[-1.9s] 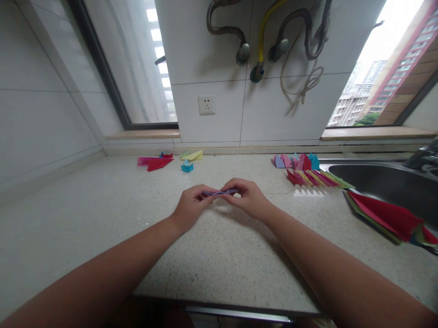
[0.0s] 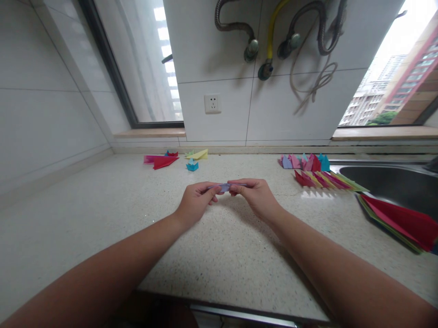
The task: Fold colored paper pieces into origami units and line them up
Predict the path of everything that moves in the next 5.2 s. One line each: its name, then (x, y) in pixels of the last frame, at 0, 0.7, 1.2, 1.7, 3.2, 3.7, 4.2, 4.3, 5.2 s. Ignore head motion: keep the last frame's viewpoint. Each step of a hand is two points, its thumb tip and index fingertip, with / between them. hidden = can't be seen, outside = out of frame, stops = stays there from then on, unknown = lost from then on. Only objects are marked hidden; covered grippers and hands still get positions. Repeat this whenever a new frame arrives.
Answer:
left hand: (220, 188)/(223, 187) (224, 191)/(225, 190) (224, 191)/(224, 190) (226, 193)/(224, 193) (230, 198)/(230, 203) (227, 196)/(226, 201) (227, 199)/(229, 199) (227, 199)/(228, 199) (224, 195)/(225, 196)
right hand: (230, 187)/(227, 184) (229, 188)/(227, 186) (226, 194)/(227, 192) (226, 192)/(228, 194) (227, 188)/(228, 195) (226, 188)/(228, 195) (225, 193)/(228, 202) (225, 194)/(228, 203) (227, 195)/(228, 196)

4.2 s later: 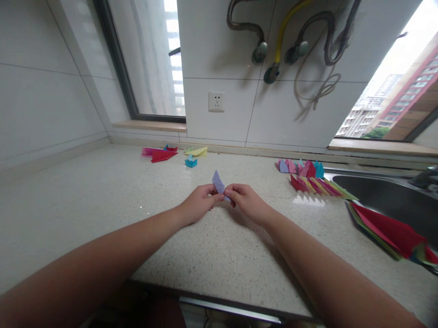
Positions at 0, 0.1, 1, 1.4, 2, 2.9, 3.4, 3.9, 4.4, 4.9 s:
lavender folded paper piece: (220, 185) (219, 185) (220, 188) (222, 190) (223, 194) (225, 195) (226, 198) (227, 204) (222, 191) (225, 192)
left hand: (225, 196)/(226, 197) (225, 196)/(226, 197) (222, 192)/(223, 193) (222, 195)/(223, 199) (223, 196)/(223, 201) (222, 192)/(223, 192) (223, 195)/(221, 198) (223, 192)/(224, 192) (217, 185)/(214, 185) (220, 191)/(218, 190)
right hand: (223, 190)/(226, 199) (223, 191)/(225, 200) (225, 192)/(226, 194) (226, 197)/(227, 197) (227, 200)/(227, 203) (227, 194)/(229, 196) (226, 193)/(229, 196) (225, 196)/(226, 198) (227, 195)/(227, 194) (230, 192)/(226, 191)

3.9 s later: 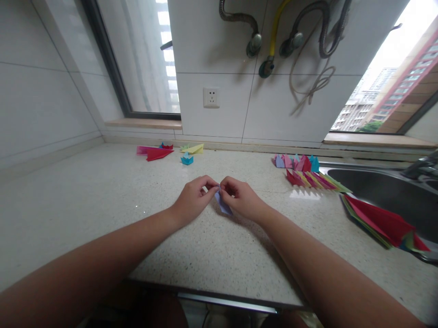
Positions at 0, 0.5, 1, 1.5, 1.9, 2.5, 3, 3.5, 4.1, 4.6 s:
lavender folded paper piece: (222, 200) (217, 187) (221, 188) (220, 189) (220, 189) (220, 184) stops
left hand: (218, 188)/(220, 188) (212, 182)/(209, 182) (215, 187)/(214, 186) (220, 189)/(218, 187) (221, 191)/(219, 191) (218, 187)/(218, 184) (219, 186)/(221, 180) (218, 185)/(220, 181) (216, 182)/(219, 180) (214, 179)/(219, 178)
right hand: (221, 192)/(222, 194) (223, 191)/(223, 190) (225, 188)/(221, 187) (225, 188)/(224, 190) (225, 190)/(224, 193) (226, 186)/(219, 182) (224, 186)/(219, 180) (224, 186)/(220, 183) (225, 184)/(224, 186) (226, 182)/(223, 181)

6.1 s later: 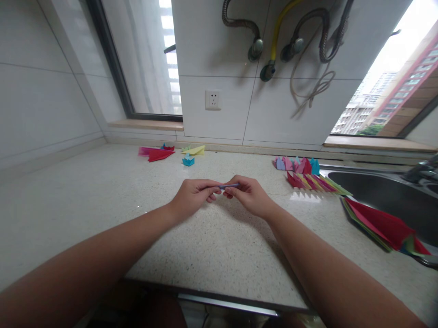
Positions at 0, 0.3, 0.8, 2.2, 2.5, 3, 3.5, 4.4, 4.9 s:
lavender folded paper piece: (223, 186) (225, 186) (225, 188) (221, 184) (221, 182) (219, 180) (215, 184) (223, 177) (222, 180)
left hand: (218, 189)/(224, 185) (218, 189)/(224, 183) (218, 191)/(223, 185) (215, 184)/(217, 180) (213, 181)/(215, 178) (212, 180)/(214, 176) (220, 188)/(221, 182) (215, 181)/(217, 177) (215, 182)/(216, 179)
right hand: (226, 189)/(224, 191) (226, 189)/(225, 191) (226, 190)/(225, 192) (230, 184)/(223, 180) (231, 184)/(227, 182) (230, 184)/(225, 183) (229, 184)/(226, 181) (234, 178)/(235, 179) (231, 180)/(233, 179)

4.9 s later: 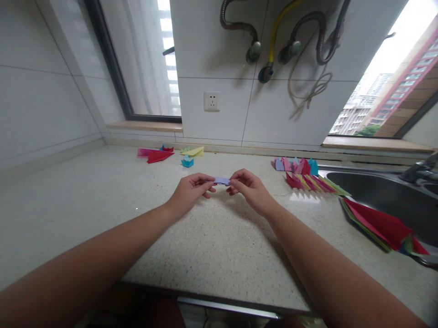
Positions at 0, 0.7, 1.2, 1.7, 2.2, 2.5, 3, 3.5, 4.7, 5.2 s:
lavender folded paper piece: (221, 181) (215, 186) (220, 190) (220, 191) (219, 189) (219, 189) (218, 187) (216, 186) (218, 194) (219, 190)
left hand: (214, 183)/(215, 181) (218, 191)/(216, 187) (219, 191)/(214, 186) (220, 192)/(218, 189) (219, 192)/(218, 188) (221, 192)/(219, 189) (217, 194)/(214, 199) (214, 193)/(210, 201) (216, 193)/(217, 203) (216, 193)/(220, 192)
right hand: (230, 182)/(232, 180) (225, 190)/(224, 191) (222, 192)/(221, 195) (222, 193)/(220, 195) (222, 196)/(220, 195) (222, 195)/(224, 198) (221, 195)/(223, 199) (219, 194)/(221, 197) (220, 191)/(220, 194) (223, 192)/(221, 189)

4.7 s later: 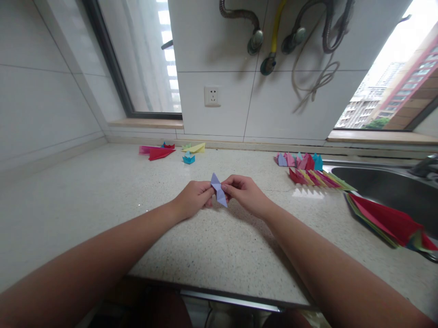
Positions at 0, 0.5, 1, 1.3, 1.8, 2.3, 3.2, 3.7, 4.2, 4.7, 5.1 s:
left hand: (217, 189)/(218, 199) (217, 189)/(221, 188) (215, 187)/(214, 192) (216, 188)/(214, 195) (216, 189)/(214, 195) (217, 189)/(214, 196) (215, 187)/(214, 191) (214, 185)/(212, 186) (215, 187)/(215, 189) stops

